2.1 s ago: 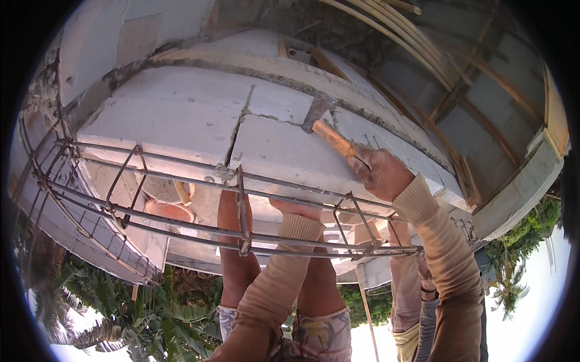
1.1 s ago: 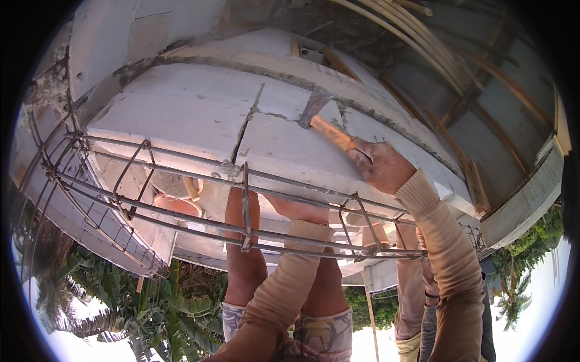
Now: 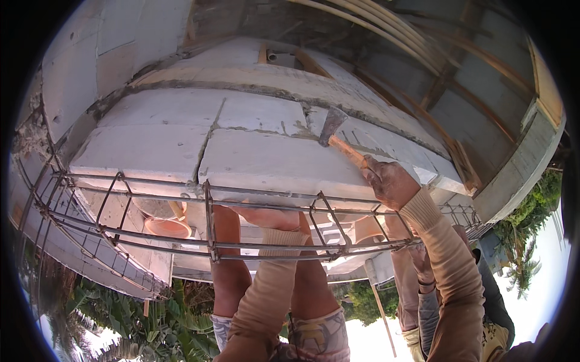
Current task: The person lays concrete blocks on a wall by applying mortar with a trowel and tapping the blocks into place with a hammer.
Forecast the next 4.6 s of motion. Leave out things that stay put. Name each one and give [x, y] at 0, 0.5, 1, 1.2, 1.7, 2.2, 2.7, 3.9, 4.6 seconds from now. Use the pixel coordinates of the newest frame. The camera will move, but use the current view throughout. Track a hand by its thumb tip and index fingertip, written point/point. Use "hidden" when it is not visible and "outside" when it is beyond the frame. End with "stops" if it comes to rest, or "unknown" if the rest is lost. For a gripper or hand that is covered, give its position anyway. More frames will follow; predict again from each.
hatchet-style hammer with orange wooden handle: [348, 150] [343, 148] [339, 149] [344, 137] [334, 145] [361, 129] [364, 136] [380, 294] [310, 193]
left hand: [231, 203]/[222, 171] [247, 203]/[228, 174] [240, 204]/[224, 181] [230, 204]/[222, 177] [250, 193]/[223, 184] [251, 193]/[229, 181] [224, 192]/[232, 166] [221, 200]/[272, 157] [217, 202]/[269, 165]
right hand: [369, 168]/[370, 151] [362, 168]/[361, 158] [356, 168]/[357, 157] [365, 159]/[365, 143] [358, 167]/[356, 148] [379, 157]/[378, 142] [376, 167]/[378, 154] [356, 299]/[359, 290] [302, 202]/[305, 205]

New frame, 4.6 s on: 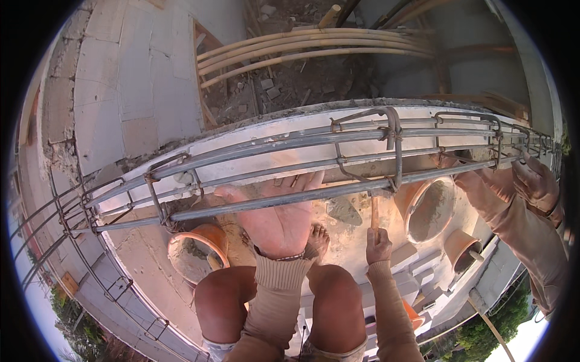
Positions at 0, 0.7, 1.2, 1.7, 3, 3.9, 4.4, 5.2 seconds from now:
hatchet-style hammer with orange wooden handle: [375, 215] [376, 180] [379, 179] [378, 176] [370, 181] [368, 177] [371, 199] [371, 199]
pointed steel trowel with wooden handle: [338, 207] [338, 207] [338, 207] [338, 207] [338, 207] [338, 207] [330, 198] [292, 182]
left hand: [214, 192]/[273, 140] [206, 180]/[258, 147] [222, 183]/[258, 132] [223, 174]/[262, 128] [219, 177]/[236, 142] [366, 183]/[358, 175] [300, 225]/[308, 200] [208, 260]/[198, 238]
right hand: [370, 230]/[375, 233] [369, 197]/[375, 198] [371, 193]/[380, 192] [372, 184]/[380, 182] [359, 189]/[366, 184] [360, 188]/[368, 181] [294, 197]/[297, 187] [315, 202]/[319, 195]

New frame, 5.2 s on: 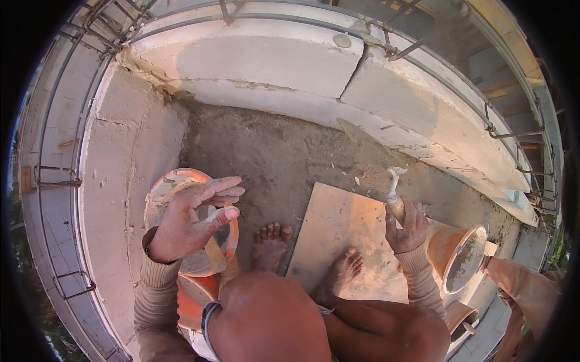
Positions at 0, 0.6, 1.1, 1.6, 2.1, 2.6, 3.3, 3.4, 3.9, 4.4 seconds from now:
pointed steel trowel with wooden handle: [388, 168] [429, 121] [409, 145] [423, 144] [411, 151] [426, 150] [444, 157] [433, 156] [439, 157] [442, 205]
left hand: [238, 214]/[234, 179] [216, 212]/[217, 178] [218, 204]/[220, 175] [219, 194]/[218, 169] [234, 189]/[232, 164] [247, 186]/[242, 158] [266, 186]/[260, 157] [269, 185]/[265, 158] [286, 175]/[280, 150] [331, 216]/[304, 182]
right hand: [391, 208]/[407, 196] [431, 182]/[431, 158] [436, 185]/[438, 168] [434, 184]/[437, 166] [426, 189]/[428, 177] [432, 186]/[436, 176] [448, 192]/[456, 179] [442, 202]/[452, 183] [453, 194]/[457, 183] [440, 261]/[450, 244]

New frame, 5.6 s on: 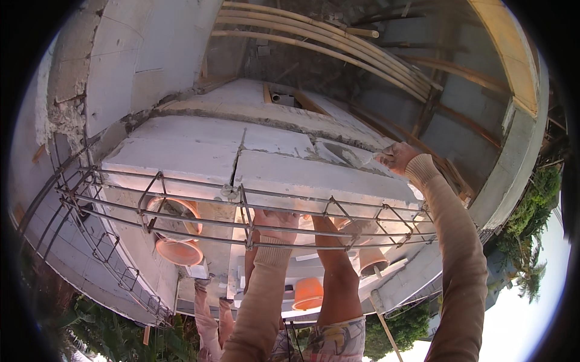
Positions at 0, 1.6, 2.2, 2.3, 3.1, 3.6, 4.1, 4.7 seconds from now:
pointed steel trowel with wooden handle: [355, 158] [285, 146] [304, 135] [311, 136] [378, 171] [388, 188] [414, 180] [280, 151]
left hand: [253, 197]/[277, 183] [260, 203]/[280, 187] [261, 204]/[279, 191] [261, 203]/[281, 189] [269, 200]/[287, 191] [265, 202]/[286, 193] [294, 194]/[308, 185] [249, 197]/[269, 176]
right hand: [380, 155]/[388, 153] [305, 151]/[304, 137] [313, 139]/[317, 133] [323, 141]/[326, 135] [396, 178]/[395, 166] [415, 191]/[415, 181] [425, 182]/[427, 176] [307, 147]/[307, 133]

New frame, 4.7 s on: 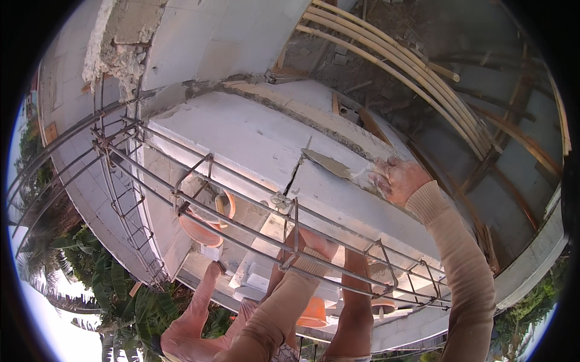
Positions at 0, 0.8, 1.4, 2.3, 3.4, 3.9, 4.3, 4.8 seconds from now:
pointed steel trowel with wooden handle: [345, 173] [320, 178] [402, 200] [429, 233] [480, 262] [400, 204] [335, 174] [321, 165]
left hand: [297, 208]/[323, 192] [283, 205]/[304, 192] [334, 223]/[346, 217] [323, 222]/[332, 210] [317, 222]/[314, 209] [309, 211]/[310, 197] [301, 211]/[306, 196] [300, 214]/[303, 199]
right hand: [373, 179]/[377, 164] [360, 190]/[362, 172] [419, 212]/[424, 201] [441, 248]/[444, 243] [484, 267]/[487, 264] [429, 224]/[432, 206] [367, 186]/[368, 167] [355, 176]/[359, 163]

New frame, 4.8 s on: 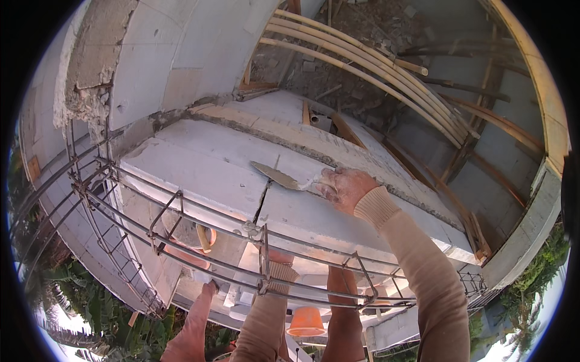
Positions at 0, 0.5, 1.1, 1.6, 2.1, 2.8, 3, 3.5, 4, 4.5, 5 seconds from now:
pointed steel trowel with wooden handle: [293, 184] [319, 164] [321, 161] [341, 164] [347, 187] [383, 194] [399, 189] [410, 194] [421, 216] [383, 282] [298, 308]
left hand: [280, 232]/[282, 217] [274, 235]/[286, 218] [278, 233]/[288, 217] [277, 234]/[288, 219] [269, 230]/[281, 215] [310, 238]/[306, 225] [312, 243]/[305, 228] [309, 238]/[302, 224] [231, 244]/[252, 219] [268, 286]/[288, 273] [260, 300]/[276, 291]
right hand: [328, 190]/[331, 176] [343, 170]/[342, 167] [341, 168]/[343, 166] [354, 169]/[357, 167] [377, 192]/[378, 187] [404, 197]/[403, 192] [413, 197]/[414, 193] [436, 218]/[438, 203] [437, 254]/[438, 235] [384, 329]/[388, 297] [317, 337]/[326, 327]

